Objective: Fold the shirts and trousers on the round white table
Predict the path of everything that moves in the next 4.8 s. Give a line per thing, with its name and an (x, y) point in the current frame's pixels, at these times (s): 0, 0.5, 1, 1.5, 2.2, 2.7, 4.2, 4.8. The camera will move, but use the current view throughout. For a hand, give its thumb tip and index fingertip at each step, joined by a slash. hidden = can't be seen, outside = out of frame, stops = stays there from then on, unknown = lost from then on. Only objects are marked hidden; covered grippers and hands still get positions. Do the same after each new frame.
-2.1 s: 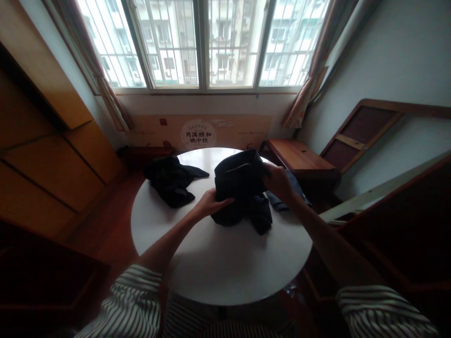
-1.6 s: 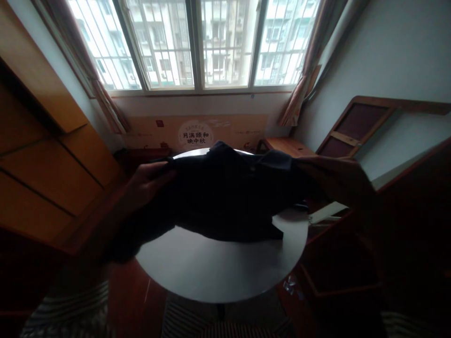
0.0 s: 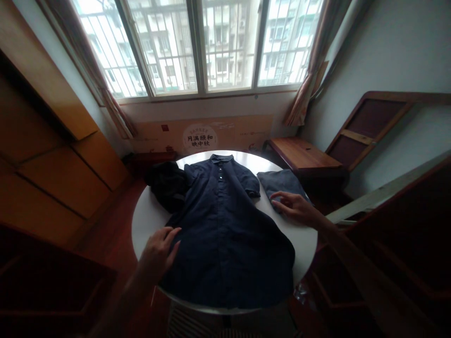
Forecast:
left hand: (177, 241)/(180, 230) (209, 247)/(208, 227) (214, 251)/(216, 232) (196, 177)/(192, 180) (167, 155)/(164, 151) (188, 304)/(198, 271) (181, 281)/(183, 278) (223, 179)/(219, 173)
right hand: (272, 206)/(268, 202) (261, 170)/(255, 166) unknown

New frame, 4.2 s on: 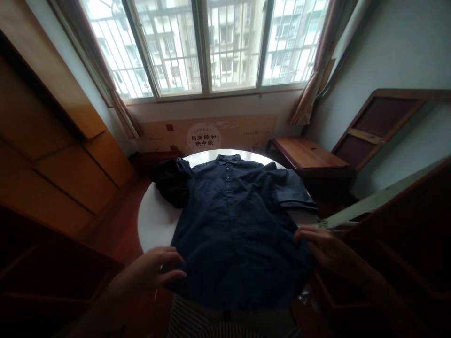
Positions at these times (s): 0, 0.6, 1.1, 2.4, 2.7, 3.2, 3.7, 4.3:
left hand: (183, 270)/(185, 267) (225, 177)/(221, 171) (227, 169)/(224, 164) (221, 193)/(222, 190) (187, 231)/(184, 227) (183, 243)/(174, 256) (187, 170)/(177, 169) (184, 164)/(179, 165)
right hand: (304, 237)/(296, 244) (230, 174)/(232, 169) (229, 167)/(231, 163) (284, 200)/(292, 210) (290, 237)/(299, 243) (307, 238)/(313, 236) (191, 237)/(189, 219) (185, 269)/(177, 253)

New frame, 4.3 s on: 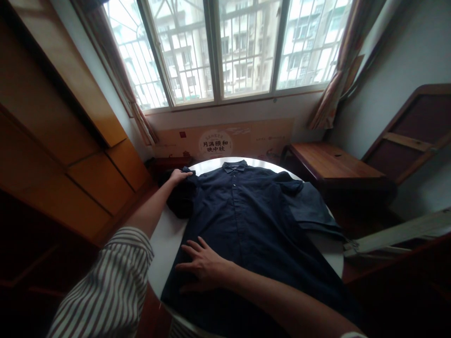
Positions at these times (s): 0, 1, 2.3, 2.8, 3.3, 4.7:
navy short-sleeved button shirt: (243, 235) (243, 237) (243, 244) (243, 246) (245, 242) (240, 240)
left hand: (191, 173)/(186, 174) (219, 183)/(215, 175) (222, 193)/(218, 186) (222, 194)/(219, 186) (221, 194)/(218, 186) outside/(214, 315)
right hand: (182, 292)/(176, 271) (182, 289)/(181, 289) unknown

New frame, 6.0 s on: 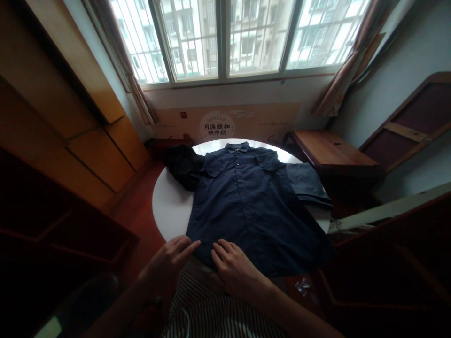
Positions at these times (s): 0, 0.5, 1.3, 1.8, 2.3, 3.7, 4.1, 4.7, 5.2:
crumpled black garment: (183, 165) (183, 165) (183, 165) (183, 165) (183, 165) hidden (182, 166) (178, 163) (174, 165)
left hand: (185, 248)/(201, 245) (189, 257)/(195, 256) (187, 247)/(201, 240) (182, 257)/(190, 266) (201, 260)/(204, 266) unknown
right hand: (209, 275)/(210, 256) (215, 273)/(214, 261) (220, 262)/(216, 258) (235, 279)/(235, 279) (314, 235)/(323, 226) (263, 230)/(259, 223) (239, 233)/(234, 227) (241, 238)/(235, 231) (243, 243)/(235, 233)

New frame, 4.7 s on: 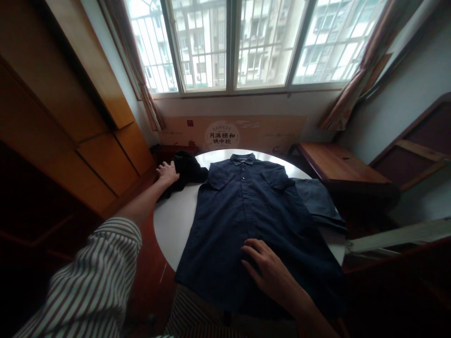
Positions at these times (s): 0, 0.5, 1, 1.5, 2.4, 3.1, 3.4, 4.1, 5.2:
left hand: (184, 175)/(172, 165) (196, 175)/(185, 162) (193, 169)/(182, 160) (198, 226)/(192, 228) (173, 258)/(163, 267) (214, 167)/(211, 165) (211, 161)/(209, 160) (191, 266)/(197, 255) (161, 259)/(178, 255)
right hand: (246, 261)/(239, 251) (249, 266)/(240, 254) (320, 254)/(323, 243) (329, 268)/(338, 261) (341, 277)/(342, 269) (216, 225)/(212, 212) (216, 226)/(212, 212) (253, 298)/(241, 264) (330, 288)/(326, 267)

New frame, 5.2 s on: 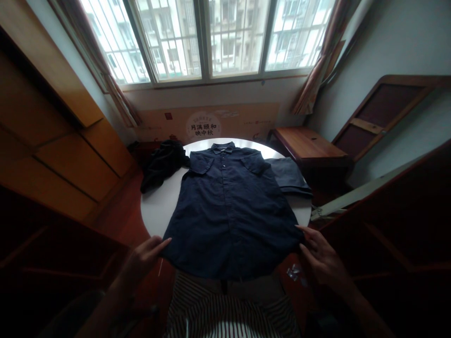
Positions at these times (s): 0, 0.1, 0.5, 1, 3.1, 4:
navy short-sleeved button shirt: (228, 207) (228, 206) (229, 207) (226, 208) (200, 210) (201, 212)
left hand: (155, 248)/(171, 240) (153, 248)/(169, 242) (163, 259)/(168, 250) (241, 278)/(244, 253) (162, 255)/(167, 257) (195, 152)/(194, 155)
right hand: (301, 240)/(297, 225) (302, 235)/(301, 223) (298, 239)/(298, 221) (288, 227)/(284, 209) (201, 145)/(201, 144) (225, 167)/(224, 165)

